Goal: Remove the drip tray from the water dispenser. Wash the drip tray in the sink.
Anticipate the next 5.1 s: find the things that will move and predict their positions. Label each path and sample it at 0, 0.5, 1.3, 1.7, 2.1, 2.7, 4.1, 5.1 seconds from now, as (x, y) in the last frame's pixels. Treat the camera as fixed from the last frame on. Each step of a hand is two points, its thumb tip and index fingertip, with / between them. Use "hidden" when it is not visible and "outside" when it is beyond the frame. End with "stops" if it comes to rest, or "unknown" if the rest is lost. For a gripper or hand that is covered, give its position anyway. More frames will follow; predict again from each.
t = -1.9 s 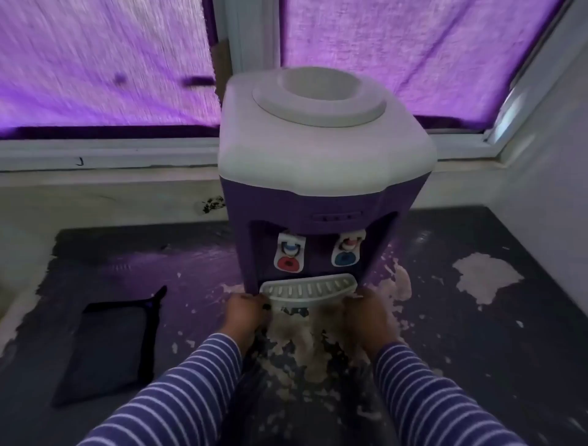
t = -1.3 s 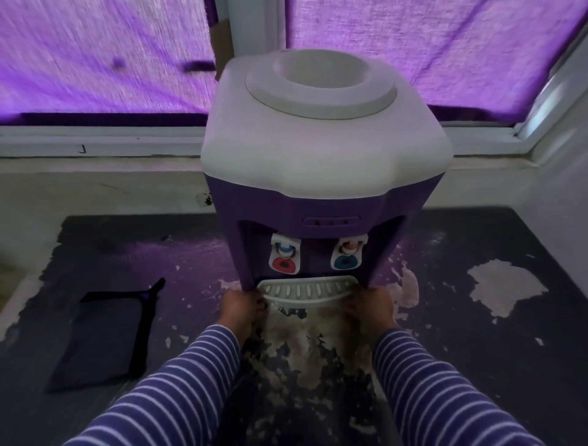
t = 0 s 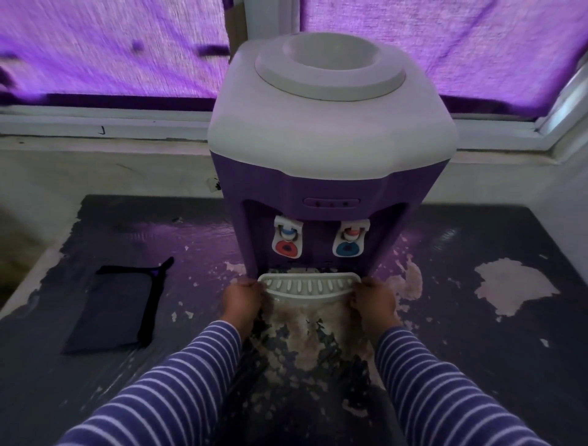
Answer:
white slotted drip tray: (309, 287) (307, 290) (300, 294) (290, 296) (244, 305) (47, 384) outside outside
left hand: (259, 287)/(263, 289) (253, 285)/(261, 288) (243, 293)/(247, 297) (223, 299)/(228, 305) (168, 313)/(174, 318) outside outside outside
right hand: (353, 281)/(351, 278) (358, 280)/(351, 280) (356, 283)/(351, 283) (351, 279)/(347, 279) (312, 280)/(308, 281) (147, 335)/(145, 341) outside outside

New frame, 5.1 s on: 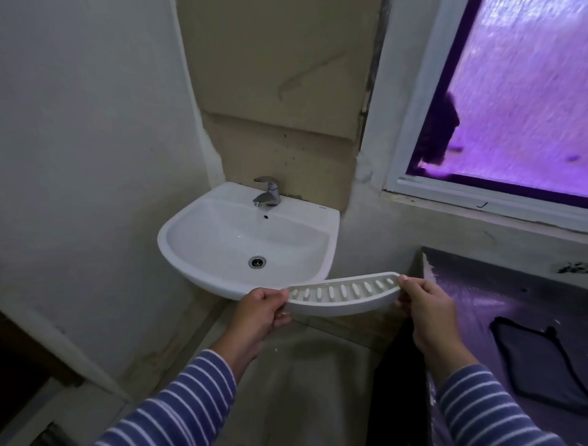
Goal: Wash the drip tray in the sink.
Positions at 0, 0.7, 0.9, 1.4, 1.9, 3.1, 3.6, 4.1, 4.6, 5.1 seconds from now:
white slotted drip tray: (343, 293) (236, 264) (219, 257) (223, 240) (243, 237) (245, 223) (238, 214) (237, 215) (245, 227) (250, 236)
left hand: (287, 290)/(284, 297) (188, 251)/(188, 258) (173, 241)/(176, 249) (183, 225)/(183, 232) (208, 225)/(209, 231) (222, 235)/(228, 232) (222, 231)/(227, 224) (223, 227)/(225, 218) (220, 224)/(225, 222) (229, 226)/(231, 228)
right hand: (401, 278)/(396, 281) (288, 259)/(285, 265) (268, 253)/(265, 258) (267, 235)/(267, 239) (283, 232)/(282, 235) (267, 207)/(271, 207) (245, 205)/(249, 199) (246, 213)/(243, 201) (271, 222)/(277, 219) (257, 190)/(257, 181)

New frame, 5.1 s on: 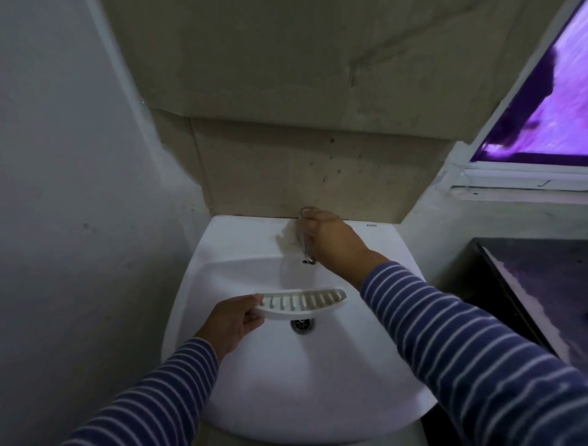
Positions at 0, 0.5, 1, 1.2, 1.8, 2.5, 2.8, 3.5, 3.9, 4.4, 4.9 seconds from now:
white slotted drip tray: (300, 303) (306, 298) (307, 294) (305, 293) (290, 287) (287, 293) (283, 291) (286, 290) (292, 289) (296, 291) (303, 290)
left hand: (260, 297)/(263, 298) (266, 292)/(269, 294) (262, 291)/(267, 292) (261, 290)/(266, 289) (274, 288)/(264, 283) (263, 288)/(266, 284) (253, 285)/(256, 282) (261, 287)/(263, 282) (267, 285)/(269, 281) (272, 285)/(276, 280) (282, 286)/(287, 282)
right hand: (308, 241)/(298, 223) (314, 218)/(305, 217) (338, 290)/(356, 284) (330, 291)/(338, 283) (304, 286)/(327, 272) (322, 286)/(325, 287) (326, 287)/(323, 282) (321, 282)/(327, 280) (328, 280)/(328, 271) (320, 283)/(328, 277) (310, 277)/(322, 267)

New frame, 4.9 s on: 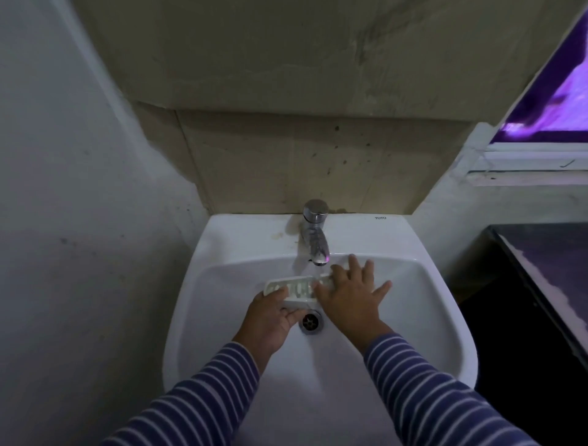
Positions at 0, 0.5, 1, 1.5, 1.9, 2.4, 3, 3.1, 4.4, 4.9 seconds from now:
white slotted drip tray: (311, 292) (316, 298) (318, 293) (332, 297) (334, 295) (326, 295) (308, 292) (306, 290) (306, 296) (304, 297)
left hand: (288, 288)/(293, 283) (294, 296)/(300, 293) (283, 286)/(297, 287) (290, 288)/(305, 291) (290, 286)/(309, 288) (290, 288)/(301, 289) (257, 280)/(274, 284) (260, 280)/(272, 284) (270, 299)/(281, 298) (263, 294)/(275, 297)
right hand: (318, 278)/(329, 266) (323, 283)/(324, 285) (308, 288)/(316, 282) (310, 285)/(319, 287) (304, 287)/(316, 287) (334, 277)/(345, 282) (347, 272)/(345, 272) (346, 275)/(342, 268) (318, 287)/(319, 295) (329, 282)/(325, 283)

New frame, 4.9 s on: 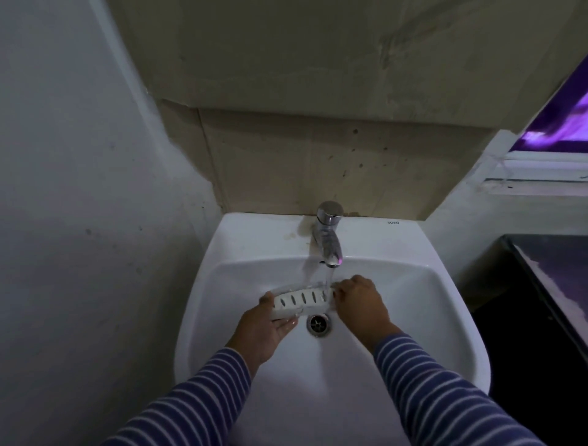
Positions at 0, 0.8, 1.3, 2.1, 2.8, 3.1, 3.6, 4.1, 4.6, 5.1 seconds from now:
white slotted drip tray: (314, 299) (319, 292) (312, 288) (318, 294) (340, 289) (307, 295) (319, 309) (322, 306) (331, 304) (355, 302)
left hand: (273, 294)/(285, 297) (275, 299)/(282, 300) (268, 289)/(272, 293) (277, 298)/(284, 297) (300, 285)/(304, 284) (268, 279)/(269, 280) (284, 306)/(288, 304) (292, 303)/(296, 300) (288, 306)/(296, 301) (318, 327)/(323, 321)
right hand: (340, 284)/(336, 285) (356, 289)/(357, 275) (350, 275)/(351, 269) (359, 277)/(358, 273) (388, 282)/(384, 276) (354, 291)/(352, 286) (353, 249)/(360, 224) (327, 255)/(325, 217) (376, 298)/(375, 299) (393, 286)/(399, 266)

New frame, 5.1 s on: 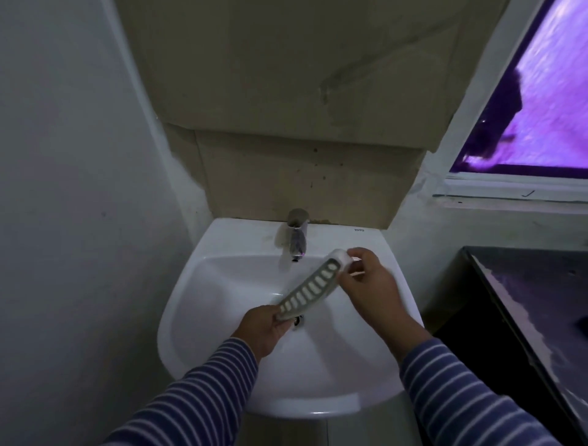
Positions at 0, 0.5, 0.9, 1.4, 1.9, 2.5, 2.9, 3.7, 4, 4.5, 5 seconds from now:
white slotted drip tray: (312, 287) (315, 288) (319, 293) (303, 278) (301, 273) (292, 258) (288, 256) (301, 252) (299, 265) (291, 279) (288, 282)
left hand: (284, 312)/(290, 309) (284, 306)/(290, 301) (278, 308)/(277, 298) (249, 286)/(245, 281) (235, 265)/(247, 269) (238, 272)/(247, 266) (242, 273)/(246, 258) (238, 262)/(241, 251) (237, 259)/(245, 263) (236, 270)/(241, 278) (235, 266)/(240, 274)
right hand: (335, 267)/(342, 252) (359, 287)/(340, 269) (377, 297)/(360, 293) (359, 281)/(354, 278) (354, 271)/(347, 273) (336, 253)/(335, 236) (340, 249)/(336, 245) (352, 258)/(349, 236) (347, 266)/(364, 249) (343, 270)/(347, 272) (340, 280)/(341, 280)

